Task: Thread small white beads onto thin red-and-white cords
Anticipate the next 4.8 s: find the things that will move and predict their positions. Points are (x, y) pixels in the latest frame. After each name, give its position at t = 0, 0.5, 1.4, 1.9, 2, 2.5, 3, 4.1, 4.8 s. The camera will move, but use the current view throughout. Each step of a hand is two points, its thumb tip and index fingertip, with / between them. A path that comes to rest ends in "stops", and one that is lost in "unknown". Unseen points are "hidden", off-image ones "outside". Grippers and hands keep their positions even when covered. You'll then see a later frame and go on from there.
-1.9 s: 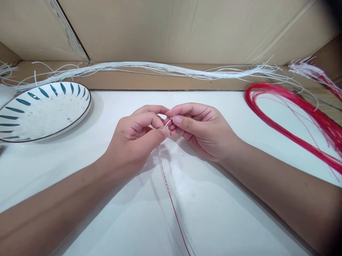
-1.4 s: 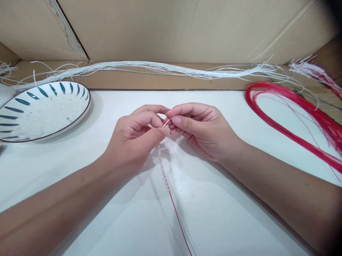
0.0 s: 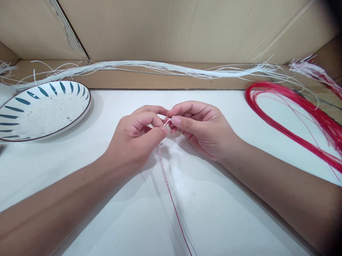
beaded red-and-white cord: (167, 183) (165, 184) (166, 184) (164, 184) (164, 184) (171, 180) (178, 178) (182, 172) (165, 164)
left hand: (166, 130)/(165, 140) (165, 133)/(166, 143) (165, 129)/(163, 143) (163, 128)/(163, 142) (164, 128)/(164, 142) (170, 126)/(170, 140) (172, 129)/(175, 138) (175, 134)/(176, 135) (152, 108)/(150, 118)
right hand: (169, 120)/(171, 116) (167, 124)/(170, 114) (165, 125)/(170, 121) (167, 124)/(169, 118) (166, 125)/(170, 117) (168, 122)/(173, 113) (169, 120)/(173, 108) (170, 116)/(177, 121) (167, 134)/(155, 123)

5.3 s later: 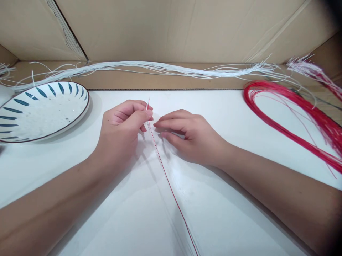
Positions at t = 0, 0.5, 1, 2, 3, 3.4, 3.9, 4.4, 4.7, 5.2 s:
beaded red-and-white cord: (162, 166) (164, 184) (164, 184) (167, 186) (167, 184) (168, 184) (168, 184) (167, 184) (171, 185) (174, 184)
left hand: (151, 113)/(151, 120) (165, 133)/(166, 141) (168, 134)/(169, 143) (169, 135)/(171, 143) (167, 131)/(165, 143) (168, 130)/(164, 142) (168, 130)/(165, 143) (167, 132)/(166, 144) (169, 131)/(166, 144) (171, 127)/(172, 142)
right hand: (165, 131)/(153, 131) (169, 114)/(167, 113) (168, 117)/(169, 113) (168, 118)/(168, 115) (169, 118)/(169, 115) (169, 117)/(169, 115) (169, 118)/(170, 115) (167, 121)/(167, 118) (164, 128)/(164, 117) (166, 119)/(170, 123)

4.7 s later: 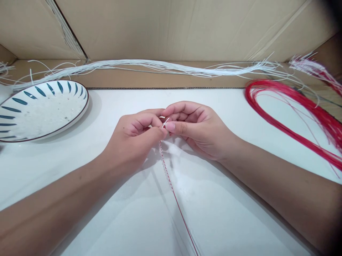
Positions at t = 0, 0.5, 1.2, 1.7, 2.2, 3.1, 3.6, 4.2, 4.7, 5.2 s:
beaded red-and-white cord: (172, 186) (175, 185) (175, 186) (179, 185) (183, 181) (181, 183) (183, 184) (182, 182) (178, 184) (180, 184)
left hand: (169, 130)/(167, 144) (171, 127)/(172, 142) (172, 123)/(171, 140) (172, 122)/(171, 138) (174, 119)/(174, 132) (170, 121)/(169, 133) (171, 121)/(170, 136) (176, 125)/(173, 137) (169, 125)/(170, 130) (171, 125)/(167, 135)
right hand: (164, 127)/(165, 116) (166, 118)/(170, 122) (168, 117)/(168, 120) (168, 118)/(167, 120) (170, 115)/(169, 119) (169, 111)/(168, 120) (168, 113)/(168, 121) (168, 110)/(170, 121) (168, 121)/(158, 123) (170, 121)/(166, 127)

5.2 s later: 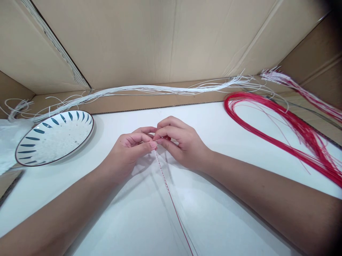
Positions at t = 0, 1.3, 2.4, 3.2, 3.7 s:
beaded red-and-white cord: (168, 190) (178, 163) (156, 147) (148, 172) (167, 168)
left hand: (159, 142)/(156, 150) (192, 170)/(189, 166) (162, 147)/(159, 160) (160, 144)/(161, 155) (165, 146)/(166, 150)
right hand: (158, 139)/(155, 143) (176, 111)/(175, 116) (166, 114)/(164, 124) (160, 121)/(158, 134) (150, 141)/(160, 140)

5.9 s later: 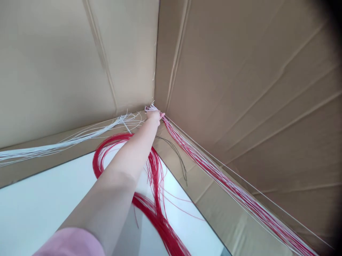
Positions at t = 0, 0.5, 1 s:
left hand: (157, 103)/(157, 105) (152, 102)/(151, 104) (100, 171)/(104, 163)

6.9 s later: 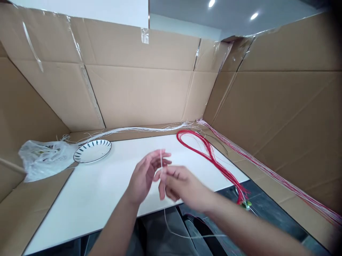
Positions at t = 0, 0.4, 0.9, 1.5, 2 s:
unbeaded red-and-white cord strands: (165, 213) (212, 219) (196, 205) (180, 191) (158, 177)
left hand: (148, 155)/(165, 152) outside unknown
right hand: (161, 170)/(158, 181) (236, 183)/(230, 183) unknown

